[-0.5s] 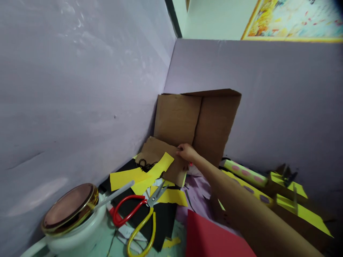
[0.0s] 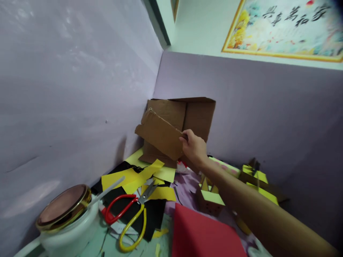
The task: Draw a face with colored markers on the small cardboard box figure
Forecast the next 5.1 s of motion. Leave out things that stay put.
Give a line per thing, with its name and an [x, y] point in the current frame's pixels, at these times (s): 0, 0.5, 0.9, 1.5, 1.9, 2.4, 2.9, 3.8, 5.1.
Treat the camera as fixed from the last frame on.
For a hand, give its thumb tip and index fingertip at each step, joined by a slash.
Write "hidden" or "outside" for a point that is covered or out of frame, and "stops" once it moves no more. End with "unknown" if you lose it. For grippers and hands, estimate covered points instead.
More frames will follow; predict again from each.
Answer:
cardboard sheet with green printed side: [161, 134] outside outside outside outside outside outside outside outside
right hand: [182, 139]/[181, 135] outside outside outside outside outside outside unknown

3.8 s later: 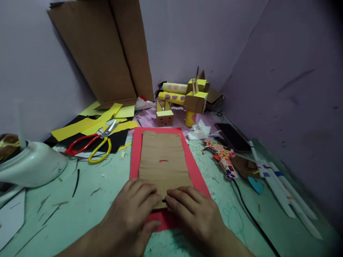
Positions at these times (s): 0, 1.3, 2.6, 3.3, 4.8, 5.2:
cardboard sheet with green printed side: [163, 167] [172, 158] [163, 160] [167, 171] stops
left hand: [149, 208]/[159, 195] [156, 201]/[170, 182] [153, 200]/[163, 198] [149, 213]/[155, 219] [149, 214]/[163, 212] [150, 206]/[167, 201]
right hand: [174, 206]/[164, 200] [183, 178]/[182, 174] [174, 190]/[171, 198] [200, 210]/[192, 211] [190, 203]/[177, 200] [189, 196]/[179, 199]

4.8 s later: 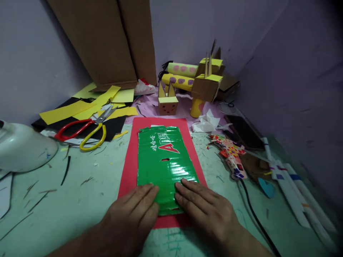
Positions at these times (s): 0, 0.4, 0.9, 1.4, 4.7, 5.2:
cardboard sheet with green printed side: [165, 166] [165, 165] [164, 164] [169, 189] hidden [167, 190]
left hand: [142, 210]/[157, 208] [143, 202]/[163, 197] [146, 192]/[154, 185] [135, 230]/[153, 218] unknown
right hand: [189, 203]/[174, 196] [188, 194]/[176, 195] [184, 190]/[179, 199] [205, 228]/[182, 214] unknown

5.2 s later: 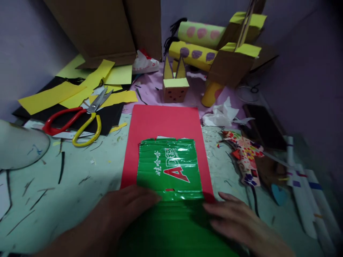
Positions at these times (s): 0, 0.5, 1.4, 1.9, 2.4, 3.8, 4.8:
cardboard sheet with green printed side: [170, 196] [171, 191] [172, 187] [172, 186] [173, 182] [171, 174] [173, 181]
left hand: [147, 229]/[162, 200] [145, 228]/[148, 233] [142, 225]/[152, 204] [144, 214]/[158, 199] [146, 203]/[159, 182] [208, 228]/[203, 185] [160, 202]/[164, 172]

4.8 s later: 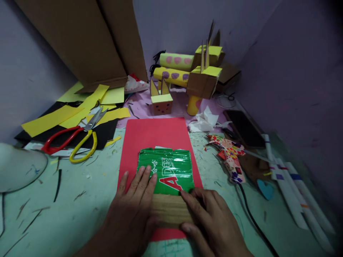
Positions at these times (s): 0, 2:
cardboard sheet with green printed side: [166, 188] [168, 211]
left hand: [155, 211]/[157, 180] [148, 186]/[151, 180]

